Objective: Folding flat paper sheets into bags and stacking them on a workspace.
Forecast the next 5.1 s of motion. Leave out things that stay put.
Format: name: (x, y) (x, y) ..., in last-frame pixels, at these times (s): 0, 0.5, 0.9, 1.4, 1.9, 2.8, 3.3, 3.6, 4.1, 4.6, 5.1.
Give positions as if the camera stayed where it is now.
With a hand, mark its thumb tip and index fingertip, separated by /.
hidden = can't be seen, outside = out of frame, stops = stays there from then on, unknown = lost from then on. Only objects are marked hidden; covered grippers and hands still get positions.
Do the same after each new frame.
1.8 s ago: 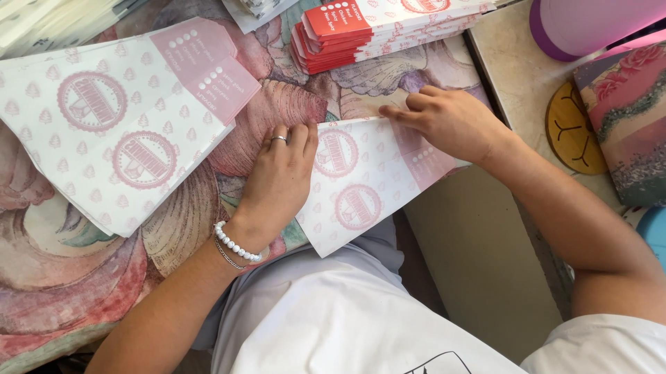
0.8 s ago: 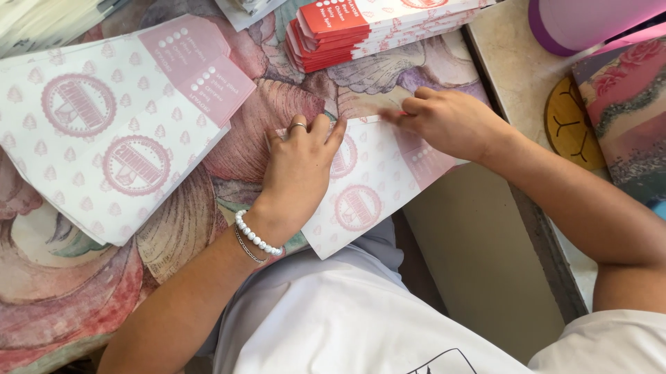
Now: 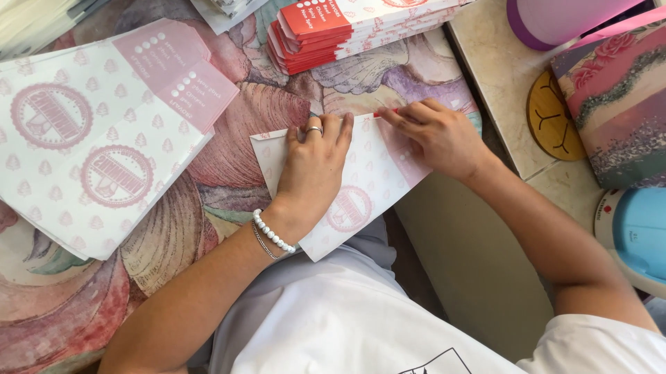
red and white printed paper bag sheet: (356, 175) (353, 174) (351, 177) (351, 175) (352, 174) (355, 174) (365, 165) (404, 92) (370, 93) (352, 131) (354, 133)
left hand: (330, 151)/(347, 117) (330, 147)/(340, 117) (312, 162)/(310, 126) (316, 164)/(312, 128) (317, 164)/(315, 127) (332, 153)/(328, 122) (365, 136)/(366, 119) (347, 113)/(345, 105) (322, 169)/(308, 111) (274, 136)/(270, 123) (264, 134)/(270, 126)
right hand: (408, 130)/(385, 115) (405, 145)/(374, 114) (408, 136)/(385, 114) (402, 147)/(374, 116) (406, 138)/(379, 112) (430, 121)/(406, 92) (490, 106)/(514, 60) (465, 154)/(505, 42) (414, 106)/(446, 84) (351, 104)/(356, 90) (344, 104)/(335, 85)

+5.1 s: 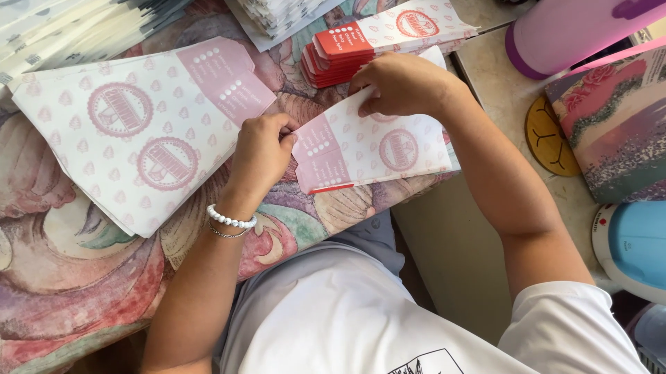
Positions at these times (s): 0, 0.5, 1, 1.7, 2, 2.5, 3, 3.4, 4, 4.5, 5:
red and white printed paper bag sheet: (373, 140) (371, 135) (386, 138) (386, 153) (385, 153) (384, 152) (384, 152) (383, 151) (382, 153) (384, 155) (388, 149)
left hand: (294, 137)/(299, 131) (295, 139)/(301, 131) (312, 177)/(320, 170) (316, 190)/(320, 186) (320, 193)/(325, 191) (319, 196)/(325, 192) (320, 194)/(328, 190) (318, 194)/(326, 187) (315, 190)/(324, 186) (320, 193)/(321, 187) (319, 199)/(323, 189)
right hand: (365, 114)/(358, 98) (341, 208)/(331, 200) (333, 210)/(321, 198) (350, 185)/(344, 183) (352, 182)/(346, 183) (370, 181)/(367, 181) (357, 184)/(355, 183) (372, 183)/(369, 178) (391, 183)/(388, 177) (399, 180)/(399, 175) (343, 167)/(333, 157)

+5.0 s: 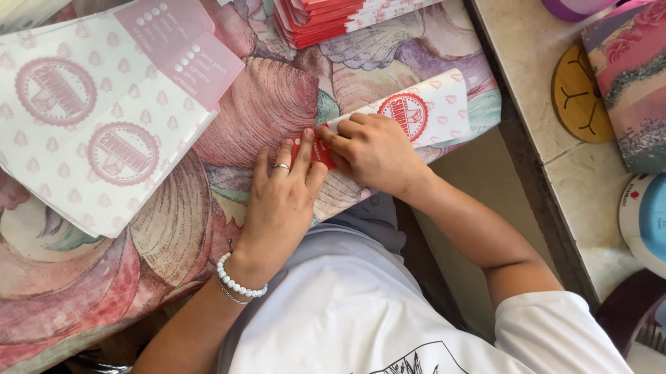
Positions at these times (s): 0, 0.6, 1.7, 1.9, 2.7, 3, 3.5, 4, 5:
red and white printed paper bag sheet: (385, 121) (375, 127) (375, 123) (374, 122) (377, 121) (377, 122) (377, 122) (373, 122) (370, 123)
left hand: (307, 182)/(312, 171) (303, 182)/(335, 159) (326, 165)/(332, 163) (323, 165)/(332, 162) (319, 164)/(330, 161) (324, 158)/(326, 157) (318, 159)/(324, 153) (324, 154)/(328, 148) (327, 161)/(329, 157)
right hand: (334, 143)/(322, 132) (431, 92)/(417, 79) (423, 142)/(407, 143) (427, 140)/(410, 141) (445, 141)/(436, 136) (443, 142)/(435, 136) (393, 155)/(386, 153) (423, 144)/(412, 144) (397, 99)/(380, 95)

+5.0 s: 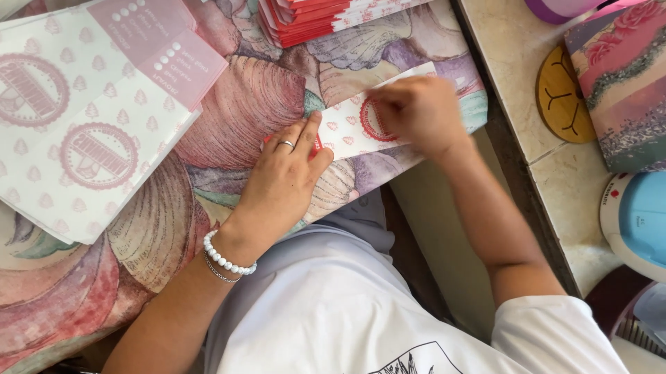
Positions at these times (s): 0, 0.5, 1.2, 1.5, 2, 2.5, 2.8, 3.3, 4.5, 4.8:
red and white printed paper bag sheet: (359, 123) (365, 123) (365, 122) (360, 119) (364, 120) (367, 128) outside outside hidden hidden
stack of folded red and white paper bags: (341, 10) (341, 10) (341, 10) (341, 10) (341, 10) (341, 10) outside outside outside outside
left hand: (316, 161)/(318, 157) (313, 167)/(352, 152) (314, 167)/(347, 153) (315, 166)/(346, 154) (314, 164)/(347, 153) (316, 171)/(344, 121) (355, 71)/outside (316, 34)/outside outside outside
right hand: (386, 99)/(369, 95) (420, 138)/(402, 138) (416, 136)/(406, 129) (359, 118)/(337, 104) (441, 78)/(433, 57) (429, 82)/(434, 67) outside outside outside outside

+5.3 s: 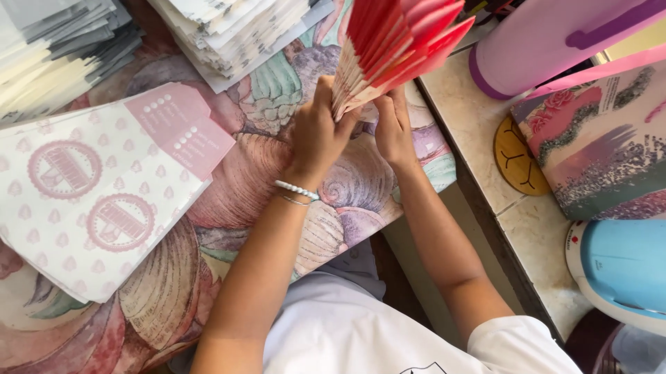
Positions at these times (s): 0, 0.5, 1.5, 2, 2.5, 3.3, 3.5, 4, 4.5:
stack of folded red and white paper bags: (383, 57) (346, 116) (350, 115) (349, 118) (343, 121) (346, 117) stops
left hand: (365, 99)/(345, 97) (346, 174)/(332, 147) (314, 147)/(308, 105) (317, 139)/(310, 107) (297, 153)/(320, 141) (294, 131)/(320, 121) (293, 114)/(306, 119) (298, 146)/(299, 113) (301, 144)/(298, 114)
right hand: (378, 90)/(376, 58) (363, 101)/(376, 106) (360, 155)/(344, 85) (343, 147)/(319, 140) (382, 143)/(371, 141) (390, 150)/(358, 142) (399, 156)/(358, 142) (386, 147)/(364, 142) (392, 154)/(367, 142)

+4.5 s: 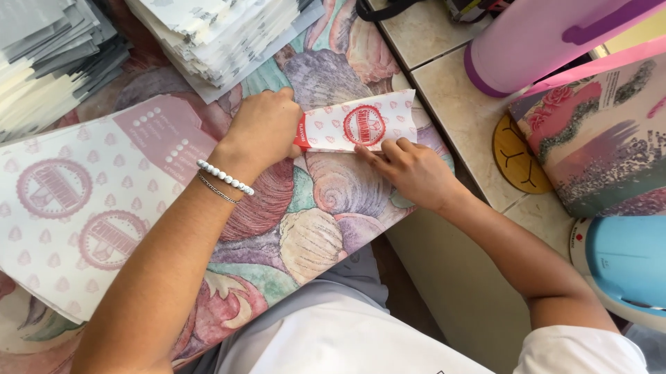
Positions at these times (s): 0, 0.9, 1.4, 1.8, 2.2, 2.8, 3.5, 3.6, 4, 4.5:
stack of folded red and white paper bags: (339, 127) (400, 47) (392, 56) (381, 52) (334, 79) (289, 71) (258, 106) stops
right hand: (386, 161)/(360, 150) (392, 75)/(388, 57) (391, 87)/(376, 66) (375, 81)/(370, 63) (347, 53)/(339, 57) (236, 119)/(219, 105) (114, 254)/(104, 252) (112, 252)/(108, 245) (99, 279)/(87, 282) (91, 271)/(94, 252)

